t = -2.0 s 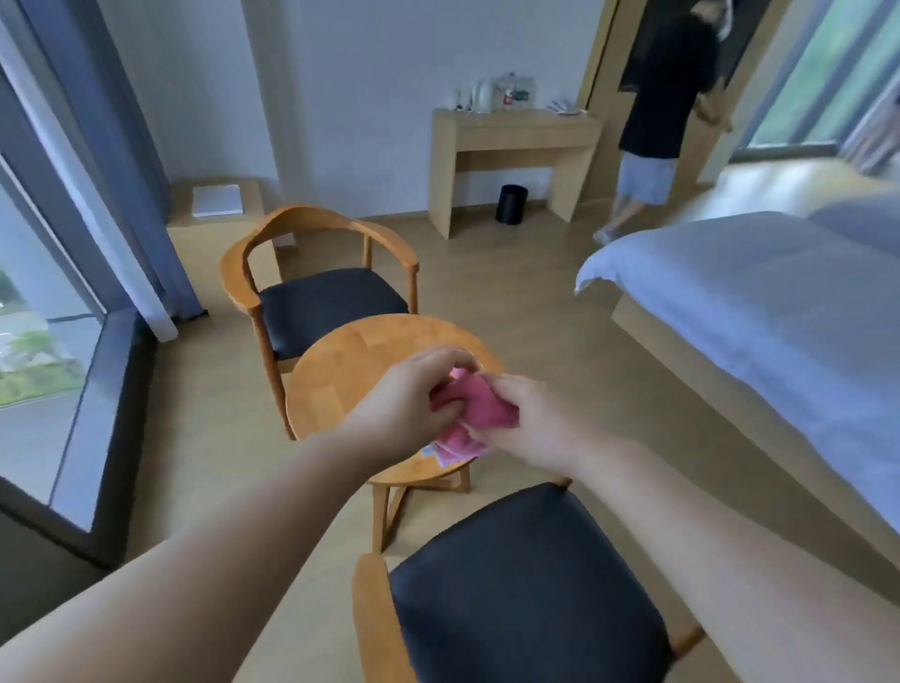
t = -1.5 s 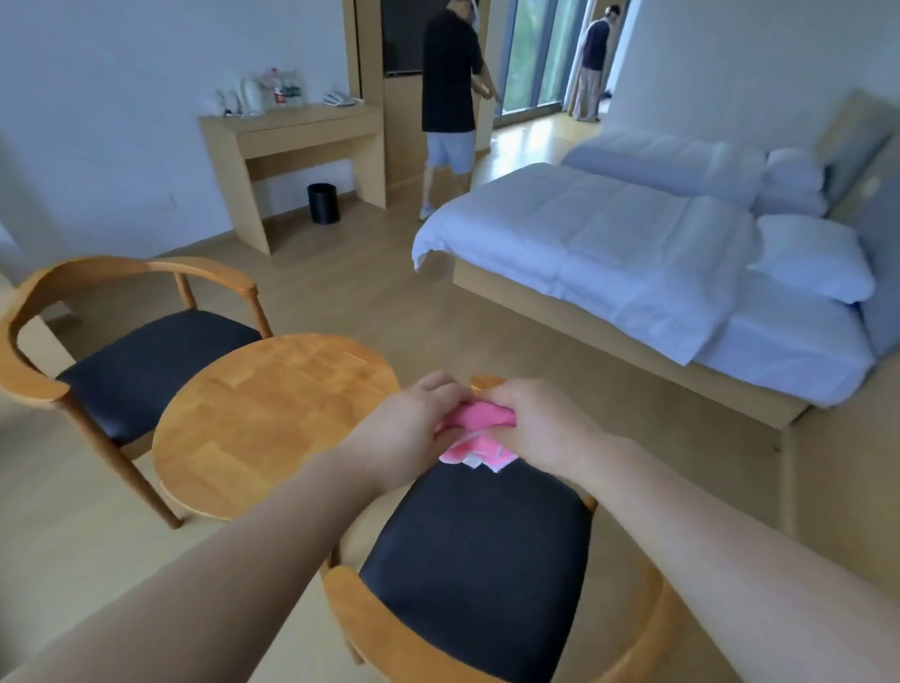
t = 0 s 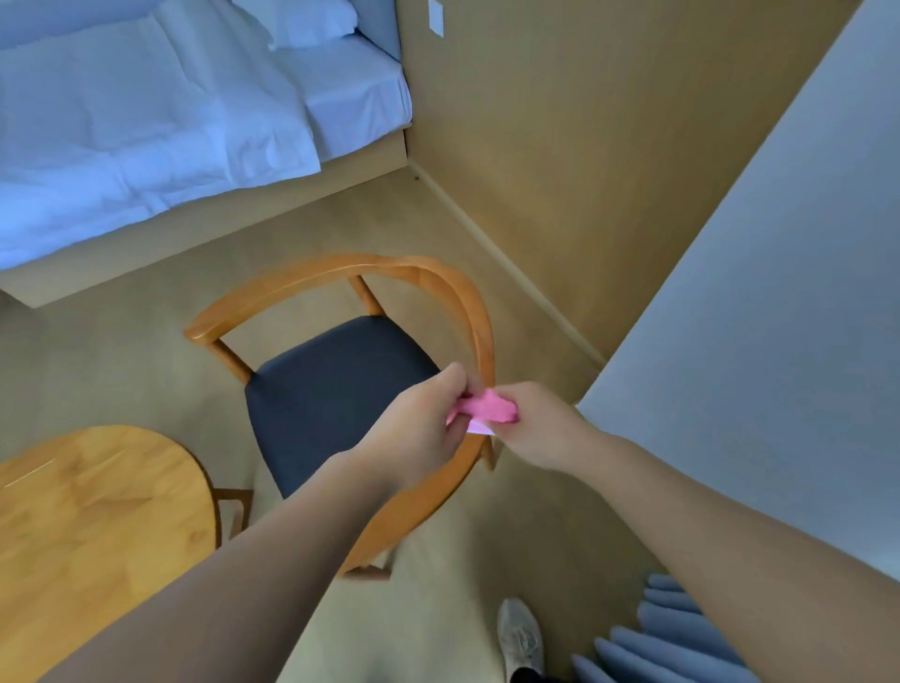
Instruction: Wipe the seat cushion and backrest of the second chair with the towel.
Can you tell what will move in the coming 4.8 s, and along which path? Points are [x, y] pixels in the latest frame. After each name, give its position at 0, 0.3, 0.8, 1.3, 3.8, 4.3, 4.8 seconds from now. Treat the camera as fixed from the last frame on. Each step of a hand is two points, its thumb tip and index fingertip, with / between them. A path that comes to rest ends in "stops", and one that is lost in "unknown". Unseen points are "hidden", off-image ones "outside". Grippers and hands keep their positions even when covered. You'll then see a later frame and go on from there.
pink towel with white trim: [484, 410] [520, 464] [545, 515] [519, 473] hidden hidden [419, 506]
left hand: [466, 412]/[477, 395] [450, 495]/[478, 467] [474, 564]/[495, 550] [466, 515]/[482, 503] unknown
right hand: [483, 410]/[485, 433] [551, 482]/[514, 474] [566, 535]/[542, 499] [526, 481]/[511, 478] unknown

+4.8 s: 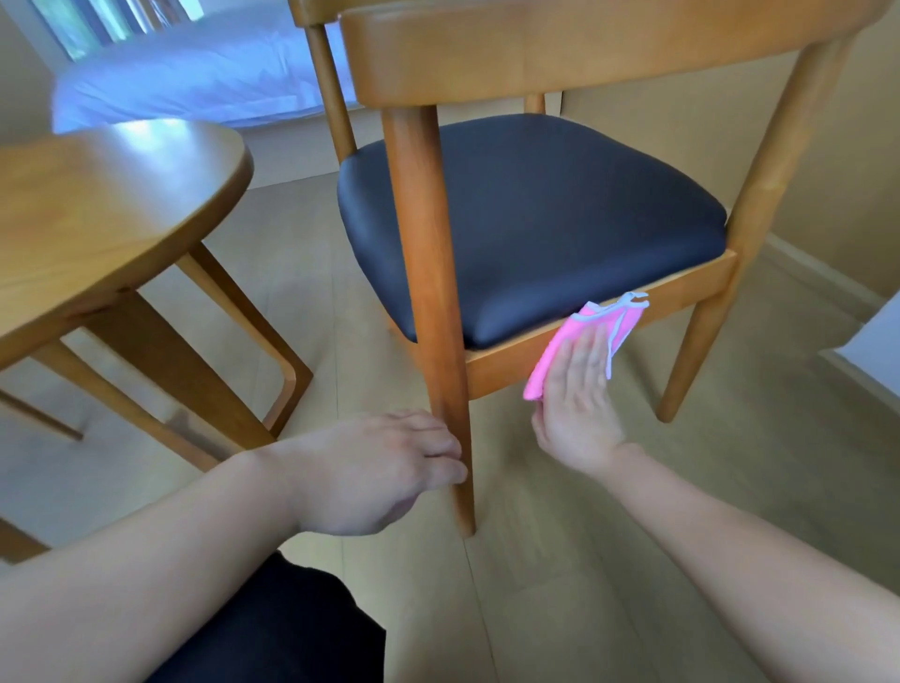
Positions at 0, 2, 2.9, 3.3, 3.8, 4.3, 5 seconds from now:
pink towel with white trim: [584, 342] [449, 387] [458, 320] [520, 358] [616, 334] [731, 292] [672, 387]
left hand: [443, 483]/[484, 471] [365, 463]/[391, 458] [397, 454]/[421, 449] [457, 473]/[478, 467] [558, 473]/[610, 446] [574, 475]/[629, 453] [597, 434]/[641, 395]
right hand: [552, 417]/[577, 343] [471, 443]/[437, 420] [477, 363]/[425, 344] [539, 397]/[491, 388] [640, 368]/[590, 355] [755, 325]/[699, 304] [672, 371]/[642, 380]

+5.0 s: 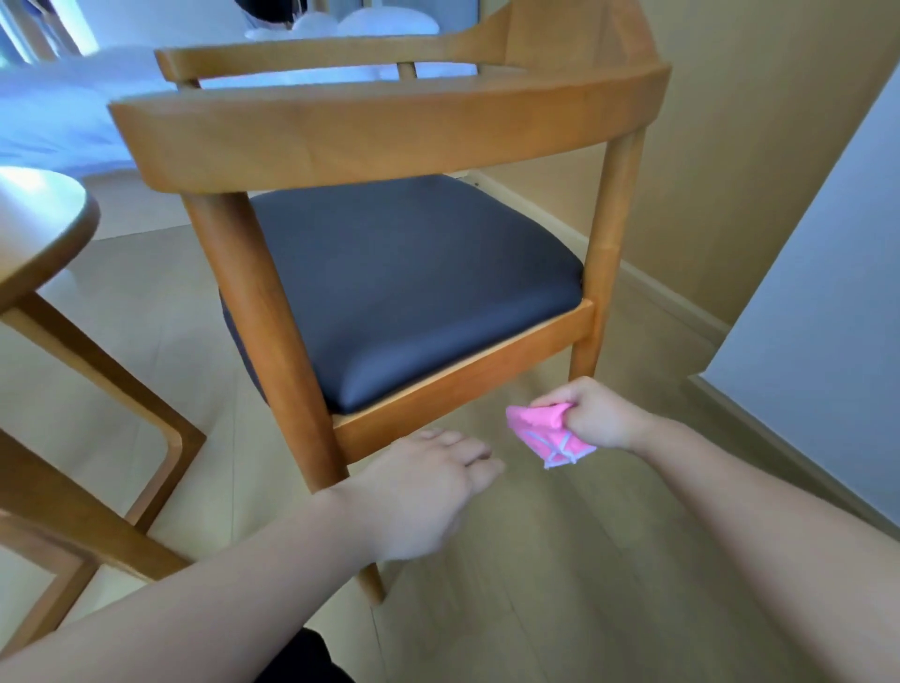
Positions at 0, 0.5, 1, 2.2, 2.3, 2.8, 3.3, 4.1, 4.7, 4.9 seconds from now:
pink towel with white trim: [550, 432] [605, 392] outside hidden hidden hidden hidden hidden hidden outside
left hand: [475, 492]/[515, 447] [590, 361]/[602, 321] outside unknown
right hand: [546, 418]/[526, 426] [606, 367]/[579, 369] outside unknown

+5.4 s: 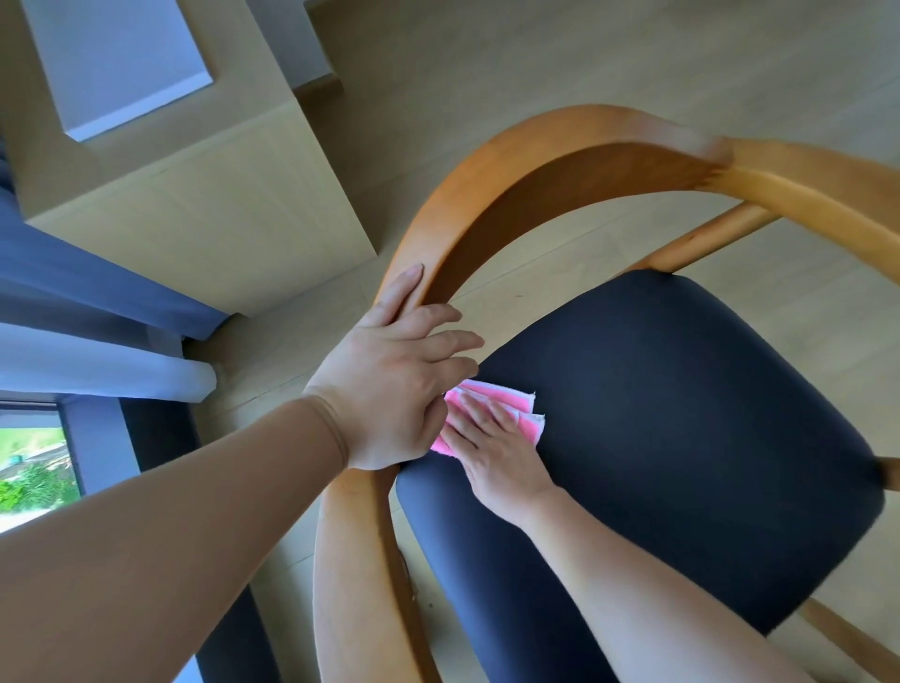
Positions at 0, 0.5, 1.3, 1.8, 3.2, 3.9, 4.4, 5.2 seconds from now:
pink towel with white trim: [488, 418] [594, 317] [524, 379] [452, 449] [646, 349] [648, 369] [471, 522] [587, 439]
left hand: [447, 384]/[463, 376] [437, 385]/[466, 369] [437, 380]/[465, 368] [440, 382]/[459, 374] [408, 539]/[429, 506] [410, 540]/[430, 507] [415, 543]/[433, 505] [469, 640]/[462, 555]
right hand: [466, 461]/[444, 427] [590, 342]/[550, 306] [506, 409]/[479, 362] [434, 484]/[403, 452] [663, 374]/[620, 331] [638, 405]/[619, 345] [456, 568]/[438, 521] [601, 465]/[560, 435]

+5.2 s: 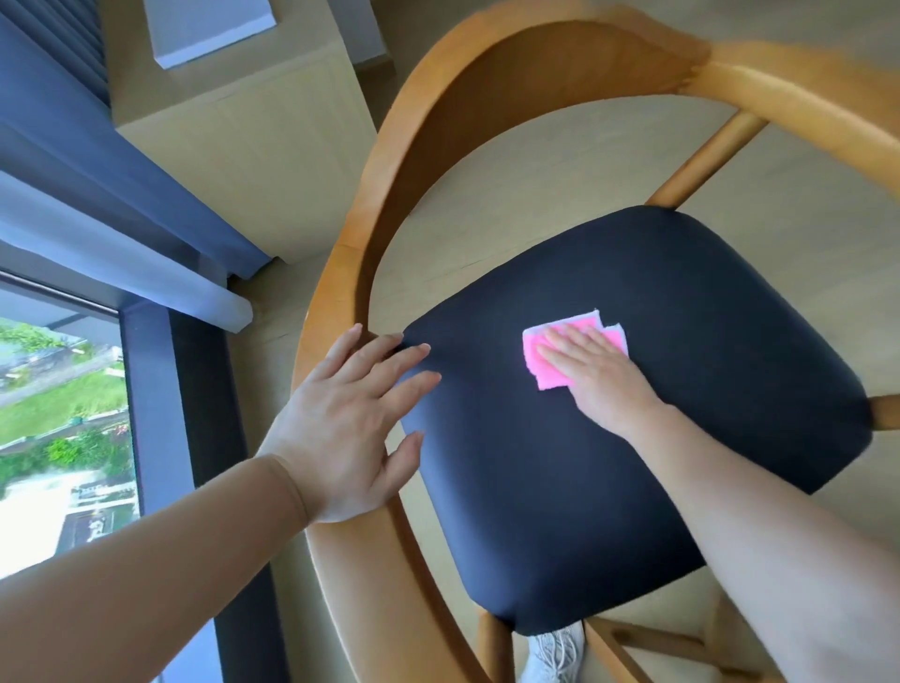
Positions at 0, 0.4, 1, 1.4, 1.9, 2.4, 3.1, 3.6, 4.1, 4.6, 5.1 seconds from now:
pink towel with white trim: [571, 349] [749, 296] [591, 378] [464, 458] [489, 465] [727, 349] [612, 424] [512, 496] [522, 488] [734, 410] [792, 393]
left hand: [420, 432]/[428, 383] [410, 429]/[430, 384] [413, 431]/[429, 381] [417, 430]/[433, 375] [440, 489]/[446, 427] [444, 494]/[455, 439] [444, 495]/[457, 442] [447, 496]/[462, 436] [466, 521]/[481, 460] [461, 517]/[478, 457] [455, 516]/[476, 457]
right hand: [583, 375]/[546, 343] [742, 317]/[730, 292] [560, 403]/[555, 369] [446, 504]/[434, 460] [502, 496]/[465, 464] [760, 393]/[717, 346] [613, 483]/[602, 432] [480, 558]/[494, 507] [520, 528]/[494, 490] [737, 444]/[708, 403] [774, 406]/[786, 369]

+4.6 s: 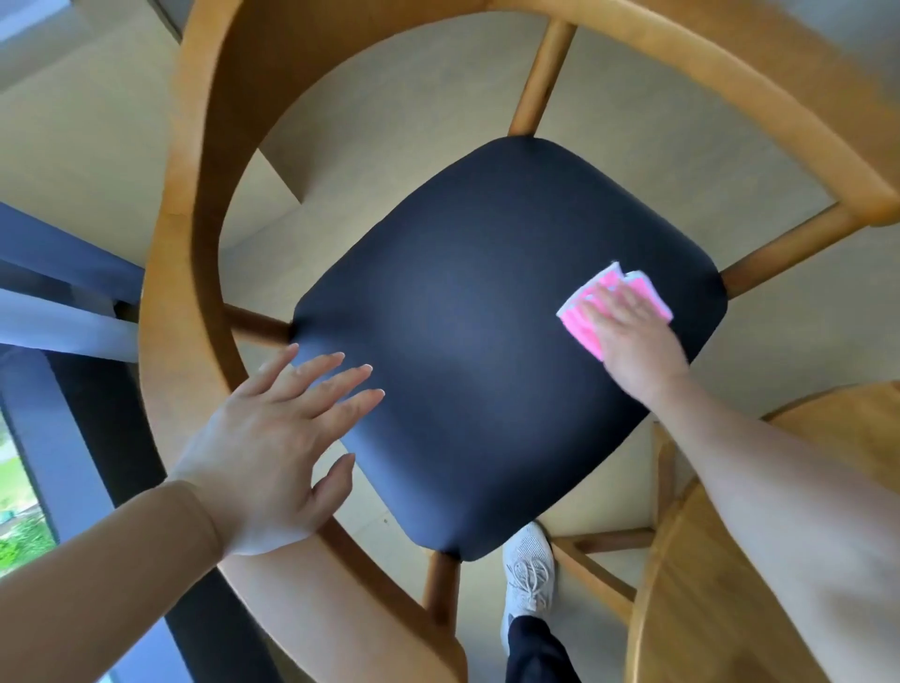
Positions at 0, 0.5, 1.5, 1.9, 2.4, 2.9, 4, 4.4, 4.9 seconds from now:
pink towel with white trim: [612, 308] [657, 282] [449, 490] [451, 489] [497, 482] [508, 476] [646, 352] [692, 311] [427, 453]
left hand: [347, 456]/[366, 401] [342, 456]/[363, 400] [344, 460]/[372, 401] [361, 462]/[387, 393] [406, 424]/[439, 361] [448, 410]/[490, 364] [481, 373]/[523, 342] [461, 360]/[507, 331] [422, 351]/[474, 313]
right hand: [620, 338]/[590, 308] [645, 297]/[649, 263] [469, 540]/[432, 518] [462, 549]/[430, 513] [492, 515]/[491, 487] [507, 482]/[508, 461] unknown

